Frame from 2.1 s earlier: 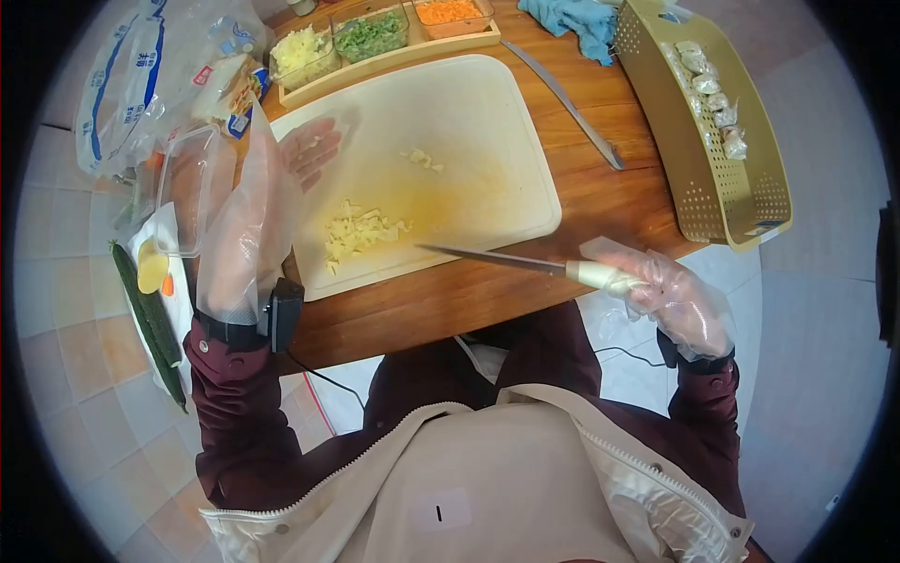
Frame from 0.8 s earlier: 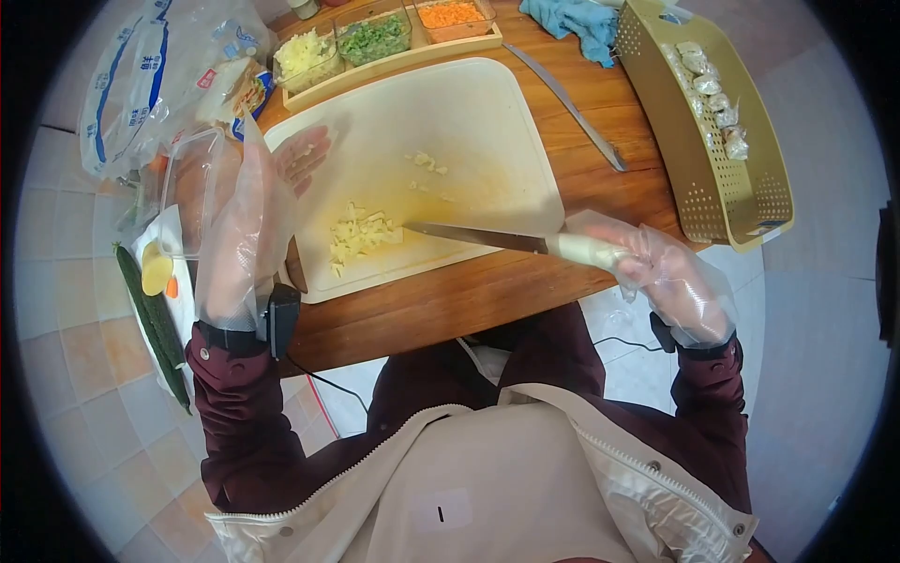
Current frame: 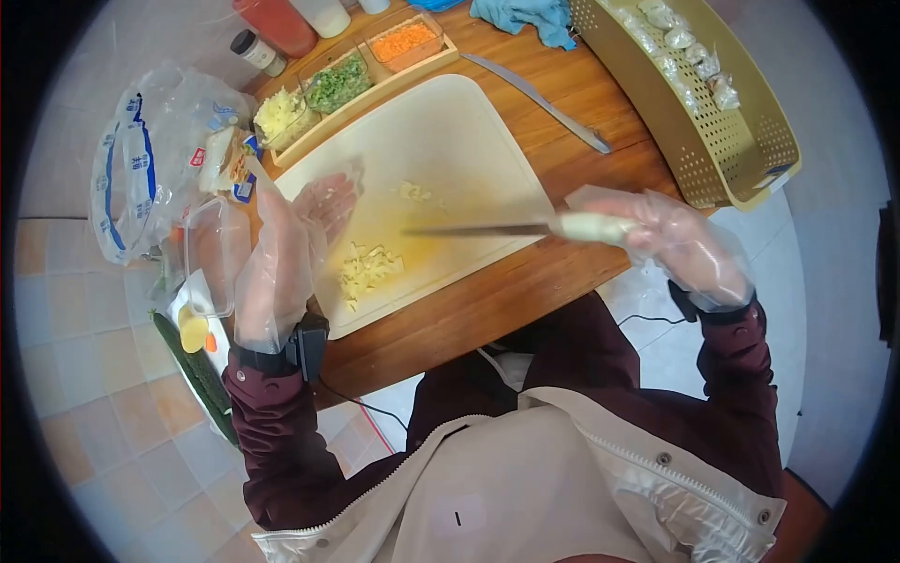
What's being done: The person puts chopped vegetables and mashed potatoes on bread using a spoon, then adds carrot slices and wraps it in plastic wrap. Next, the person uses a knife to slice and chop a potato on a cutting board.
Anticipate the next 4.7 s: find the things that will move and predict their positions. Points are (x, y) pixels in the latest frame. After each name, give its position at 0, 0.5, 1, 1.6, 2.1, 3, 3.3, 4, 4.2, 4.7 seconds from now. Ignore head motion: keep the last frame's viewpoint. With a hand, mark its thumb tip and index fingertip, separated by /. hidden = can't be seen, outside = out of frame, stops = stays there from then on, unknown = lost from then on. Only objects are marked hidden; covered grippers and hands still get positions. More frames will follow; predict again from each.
kitchen knife with white handle: (523, 229) (540, 196) (516, 264) (461, 275) (397, 228) (332, 115) (394, 129) (455, 202) (426, 207) (410, 268)
small bunch of diced potato: (413, 191) (413, 191) (413, 191) (403, 187) (332, 140) hidden hidden hidden hidden hidden
left hand: (264, 185)/(342, 183) (319, 179)/(374, 173) (355, 196)/(391, 177) (316, 190)/(394, 173) (205, 187)/(282, 149) (308, 114)/(277, 75) (245, 103)/(242, 83) (256, 284)/(258, 238) (347, 332)/(314, 282) (274, 288)/(271, 250)
right hand: (628, 228)/(579, 204) (646, 243)/(600, 215) (564, 322)/(560, 327) (492, 343)/(511, 340) (446, 299)/(468, 313) (390, 151)/(407, 161) (479, 177)/(491, 186) (513, 234)/(521, 239) (497, 246)/(498, 230) (471, 271)/(478, 255)

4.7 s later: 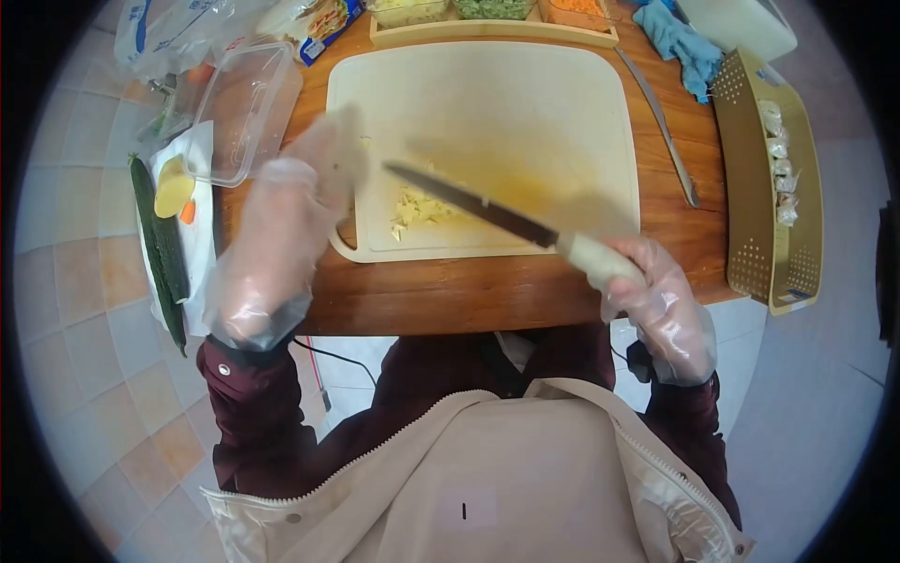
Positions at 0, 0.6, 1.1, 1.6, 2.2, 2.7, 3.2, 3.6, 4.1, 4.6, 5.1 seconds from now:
kitchen knife with white handle: (523, 228) (534, 224) (523, 164) (505, 161) (482, 153) (469, 178) (464, 189) (464, 235) (481, 212) (475, 198) (465, 204)
large pile of chopped potato: (422, 210) (448, 168) (454, 178) (454, 178) (454, 178) (454, 178) (454, 178) (454, 178) (455, 173) (471, 179) (471, 179)
left hand: (323, 176)/(331, 128) (352, 193)/(388, 145) (344, 169)/(353, 96) (411, 199)/(408, 110) (416, 223)/(404, 119) (415, 238)/(395, 117) (372, 195)/(397, 126) (378, 226)/(397, 146) (381, 206)/(390, 112) (432, 192)/(438, 115) (447, 164)/(446, 108)
right hand: (626, 271)/(584, 245) (618, 262)/(601, 242) (611, 209)/(598, 167) (579, 185)/(561, 146) (554, 177)/(523, 130) (568, 226)/(521, 159) (564, 256)/(510, 171) (548, 313)/(516, 222) (563, 275)/(517, 195) (558, 257)/(515, 180) (551, 255)/(508, 188)

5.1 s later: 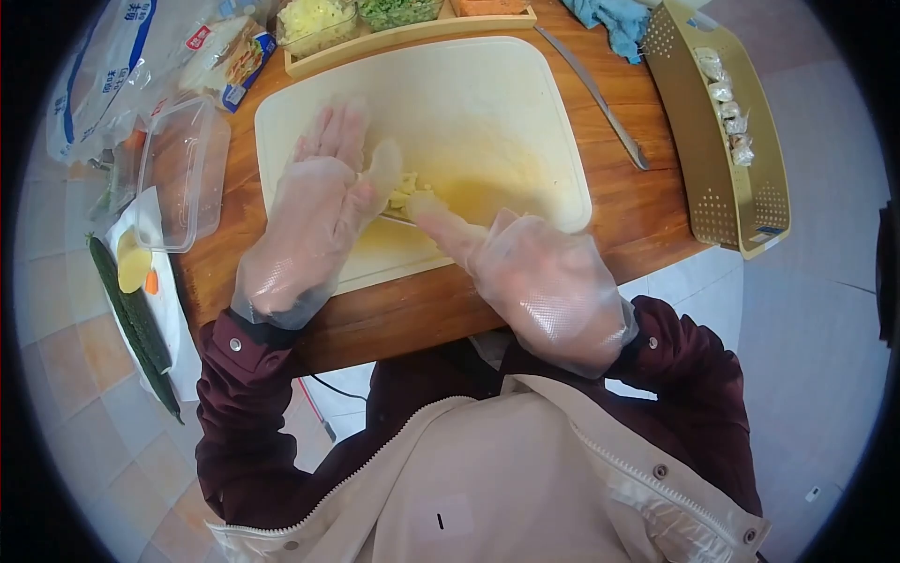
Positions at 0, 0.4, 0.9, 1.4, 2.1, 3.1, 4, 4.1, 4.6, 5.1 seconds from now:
kitchen knife with white handle: (405, 222) (414, 209) (410, 210) (414, 227) (416, 201) (417, 209) (404, 212) (403, 207) (412, 227) (409, 229)
left hand: (379, 187)/(370, 128) (366, 184)/(366, 125) (359, 190)/(368, 135) (372, 204)/(375, 138) (350, 172)/(371, 134) (363, 172)/(380, 141) (348, 175)/(367, 140) (345, 176)/(363, 142) (357, 177)/(371, 142) (350, 182)/(360, 142)
right hand: (501, 253)/(443, 197) (516, 246)/(449, 182) (508, 243)/(442, 185) (507, 274)/(450, 210) (510, 256)/(452, 183) (505, 269)/(452, 191) (489, 281)/(438, 203) (492, 272)/(439, 198) (490, 287)/(447, 217) (485, 283)/(439, 223)

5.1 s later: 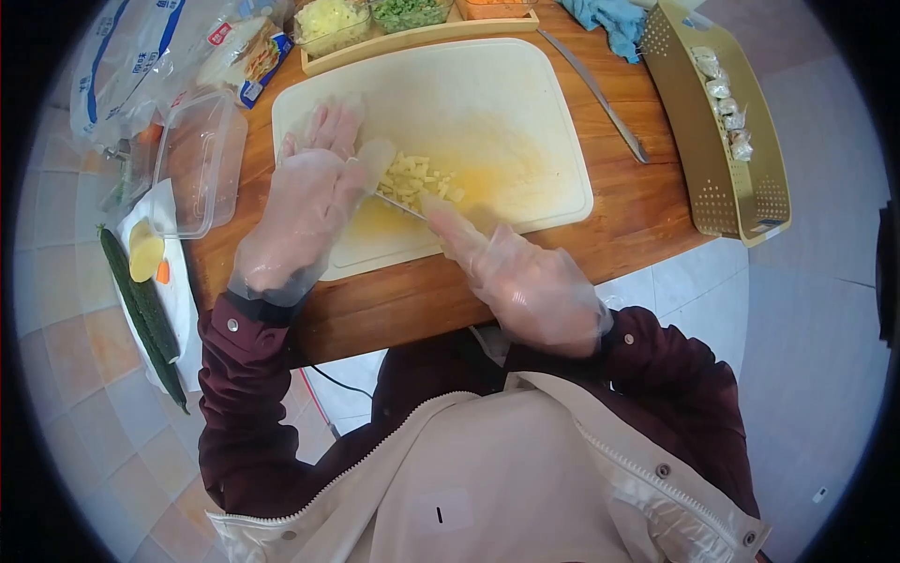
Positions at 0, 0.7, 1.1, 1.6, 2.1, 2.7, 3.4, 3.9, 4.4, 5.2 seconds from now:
kitchen knife with white handle: (420, 215) (455, 187) (466, 194) (471, 202) (466, 183) (458, 202) (459, 194) (438, 196) (425, 192) (401, 211)
left hand: (365, 171)/(373, 137) (390, 169)/(393, 126) (399, 175)/(399, 129) (391, 165)/(396, 127) (372, 177)/(396, 130) (363, 172)/(397, 140) (361, 178)/(399, 138) (346, 178)/(364, 131) (335, 199)/(366, 133) (328, 195)/(356, 136)
right hand: (493, 267)/(450, 206) (541, 232)/(486, 178) (546, 240)/(499, 190) (540, 246)/(497, 196) (538, 241)/(498, 173) (522, 268)/(491, 193) (531, 266)/(489, 186) (521, 263)/(474, 185) (511, 269)/(466, 187) (475, 295)/(431, 221)

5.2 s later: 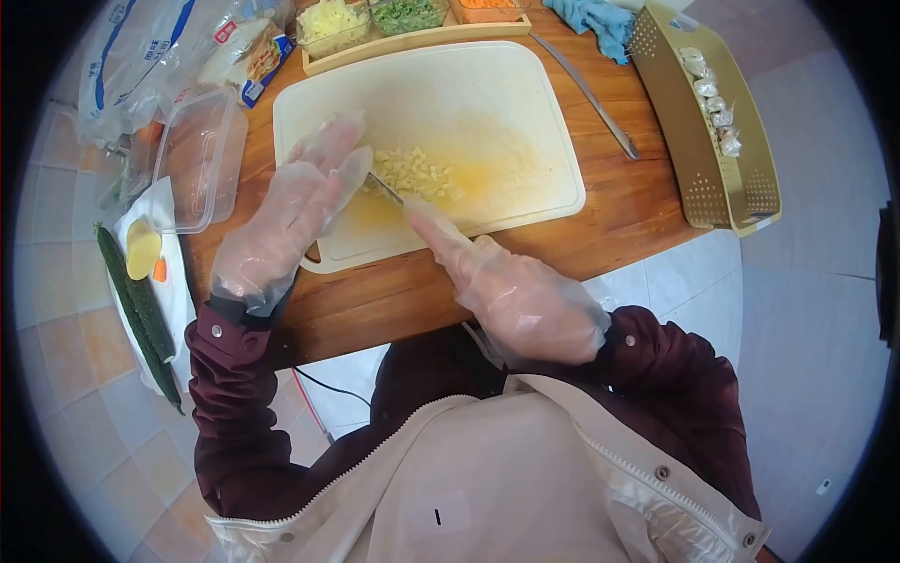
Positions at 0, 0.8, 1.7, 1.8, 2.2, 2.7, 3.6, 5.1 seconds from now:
kitchen knife with white handle: (402, 203) (419, 199) (412, 198) (421, 204) (412, 215) (421, 194) (427, 155) (426, 200)
left hand: (331, 186)/(358, 132) (335, 181)/(367, 141) (331, 199)/(354, 154) (338, 208)/(353, 153) (331, 205)/(357, 158) (331, 203)/(365, 169) (347, 188)/(363, 138) (346, 212)/(349, 141)
right hand: (475, 284)/(432, 211) (492, 269)/(447, 194) (496, 261)/(447, 189) (494, 258)/(449, 193) (482, 283)/(443, 210) (500, 245)/(451, 185) (509, 192)/(478, 143) (489, 274)/(464, 202)

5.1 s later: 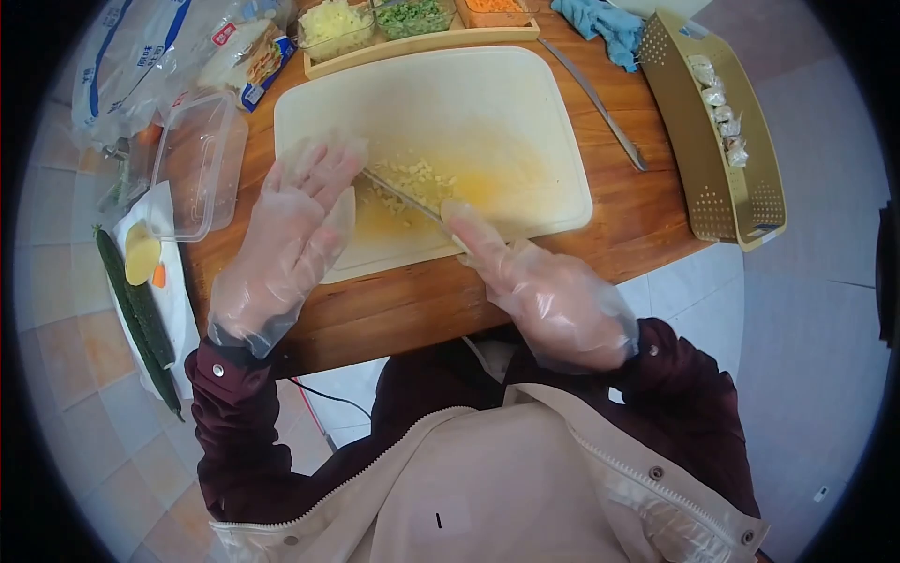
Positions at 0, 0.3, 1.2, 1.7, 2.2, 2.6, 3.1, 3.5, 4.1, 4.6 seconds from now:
kitchen knife with white handle: (430, 214) (418, 217) (412, 226) (403, 226) (403, 225) (408, 223) (450, 201) (474, 201) (473, 185) (407, 258)
left hand: (348, 226)/(351, 150) (343, 223)/(347, 151) (329, 229)/(338, 155) (316, 227)/(324, 157) (318, 224)/(326, 156) (322, 229)/(327, 159) (364, 247)/(354, 182) (389, 260)/(369, 183) (269, 267)/(257, 192) (254, 307)/(240, 223)
right hand: (495, 291)/(470, 216) (492, 301)/(460, 222) (476, 301)/(445, 226) (472, 291)/(444, 230) (462, 302)/(438, 230) (485, 297)/(454, 227) (547, 245)/(507, 178) (557, 238)/(538, 208) (543, 237)/(519, 189) (489, 283)/(458, 262)

